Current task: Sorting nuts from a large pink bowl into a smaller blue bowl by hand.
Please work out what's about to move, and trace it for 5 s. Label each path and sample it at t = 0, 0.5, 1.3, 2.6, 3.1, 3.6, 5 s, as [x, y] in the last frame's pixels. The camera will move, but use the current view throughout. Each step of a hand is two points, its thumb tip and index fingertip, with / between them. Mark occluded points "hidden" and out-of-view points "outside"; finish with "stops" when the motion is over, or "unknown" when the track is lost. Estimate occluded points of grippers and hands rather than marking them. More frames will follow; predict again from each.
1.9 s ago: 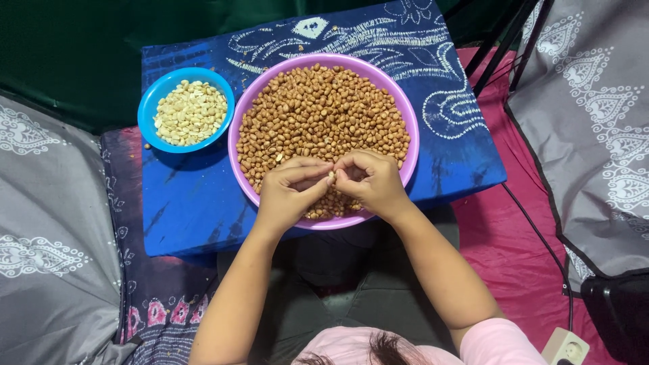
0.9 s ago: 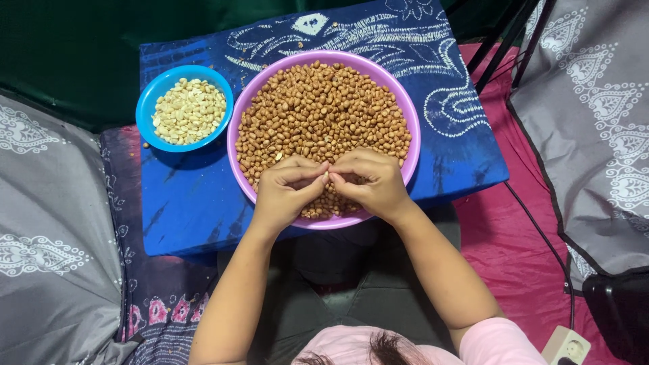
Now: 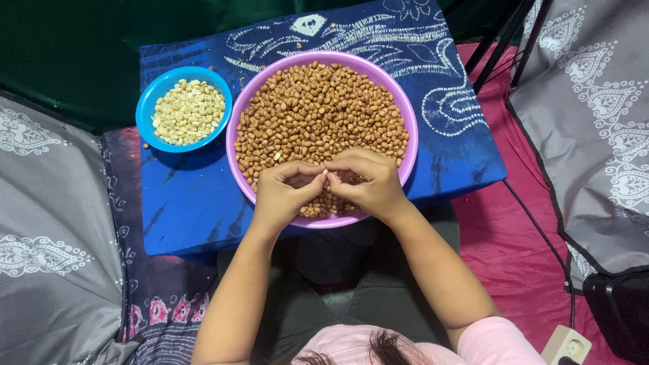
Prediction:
right hand: [326, 172]/[327, 167] [333, 174]/[332, 170] [332, 175]/[332, 170] [341, 167]/[337, 165] [331, 172]/[330, 163] [332, 168]/[334, 168] [327, 173]/[329, 170]

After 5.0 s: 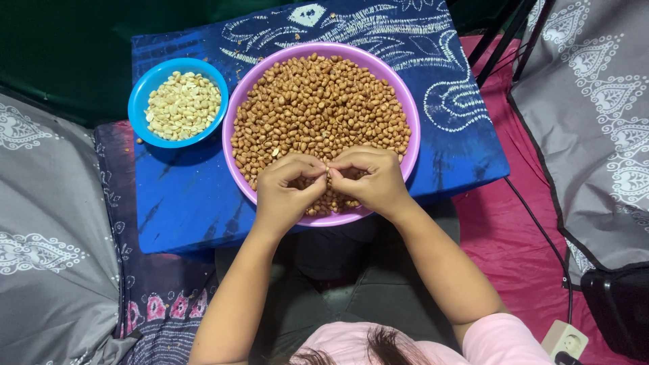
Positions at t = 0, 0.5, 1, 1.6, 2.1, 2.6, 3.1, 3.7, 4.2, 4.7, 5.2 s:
left hand: [329, 174]/[325, 174] [329, 175]/[329, 154] [322, 169]/[319, 154] [331, 177]/[332, 168] [328, 173]/[327, 157] [325, 170]/[323, 160] [329, 175]/[326, 164] [322, 171]/[323, 161] [326, 171]/[322, 159] [333, 177]/[329, 172] [327, 174]/[331, 159]

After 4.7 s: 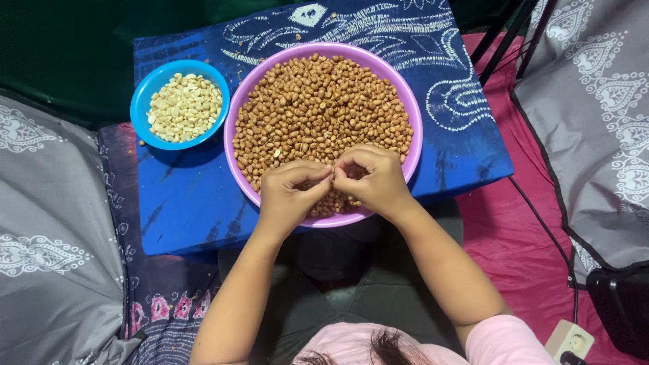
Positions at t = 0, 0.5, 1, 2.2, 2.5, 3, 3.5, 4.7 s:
peanut: [333, 171] [329, 167] [332, 170] [325, 167] [326, 166] [324, 172] [323, 171] [325, 160]
left hand: [335, 178]/[331, 172] [329, 175]/[333, 160] [334, 177]/[331, 169] [322, 167]/[326, 157] [324, 171]/[327, 161] [324, 175]/[327, 168] [323, 175]/[324, 169] [321, 165]/[323, 151]
right hand: [335, 166]/[338, 171] [333, 169]/[336, 165] [334, 167]/[335, 171] [327, 171]/[331, 165] [329, 171]/[331, 167] [327, 177]/[329, 173] [327, 177]/[327, 172] [331, 164]/[332, 162]

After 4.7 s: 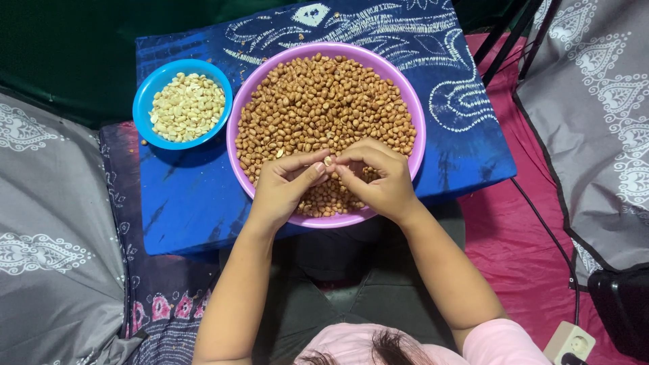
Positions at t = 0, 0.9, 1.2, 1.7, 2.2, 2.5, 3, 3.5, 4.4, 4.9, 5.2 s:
left hand: [324, 165]/[326, 152] [331, 178]/[329, 165] [330, 177]/[329, 165] [327, 170]/[327, 159] [327, 170]/[327, 162] [329, 174]/[329, 165] [324, 163]/[325, 156] [324, 167]/[325, 157] [331, 175]/[330, 163] [327, 170]/[326, 157] [328, 170]/[325, 156]
right hand: [334, 165]/[336, 163] [333, 176]/[333, 174] [334, 176]/[334, 176] [334, 174]/[347, 177] [331, 170]/[335, 167] [333, 171]/[335, 167] [333, 176]/[348, 174] [333, 169]/[336, 168] [331, 174]/[336, 173] [338, 164]/[352, 175] [332, 171]/[327, 156]

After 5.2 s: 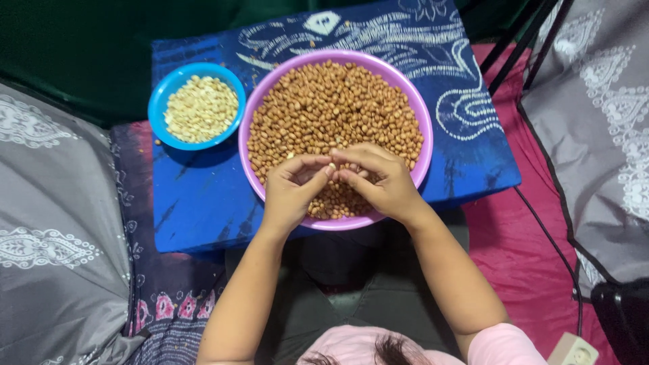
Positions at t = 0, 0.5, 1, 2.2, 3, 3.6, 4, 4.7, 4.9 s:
peanut: [333, 166] [310, 162] hidden hidden hidden hidden hidden hidden hidden
left hand: [334, 171]/[331, 157] [309, 165]/[303, 158] [296, 146]/[301, 136] [333, 187]/[341, 176] [333, 211]/[337, 197] [341, 183]/[344, 173] [340, 176]/[339, 164] [346, 185]/[343, 178] [346, 184]/[345, 175]
right hand: [339, 172]/[334, 157] [321, 162]/[317, 158] [330, 132]/[319, 125] [357, 186]/[348, 173] [352, 209]/[346, 194] [352, 181]/[349, 166] [346, 176]/[345, 166] [348, 182]/[347, 174] [349, 180]/[348, 172]

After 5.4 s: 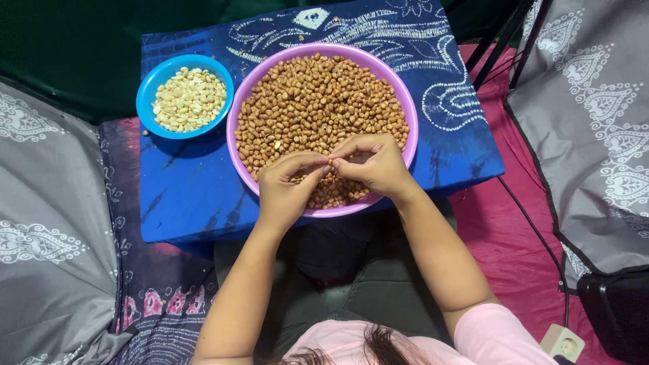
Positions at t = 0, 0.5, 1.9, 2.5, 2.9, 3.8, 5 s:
left hand: [328, 167]/[328, 160] [328, 168]/[330, 164] [321, 161]/[319, 147] [324, 164]/[317, 147] [325, 166]/[320, 156] [328, 166]/[323, 157] [319, 161]/[320, 147]

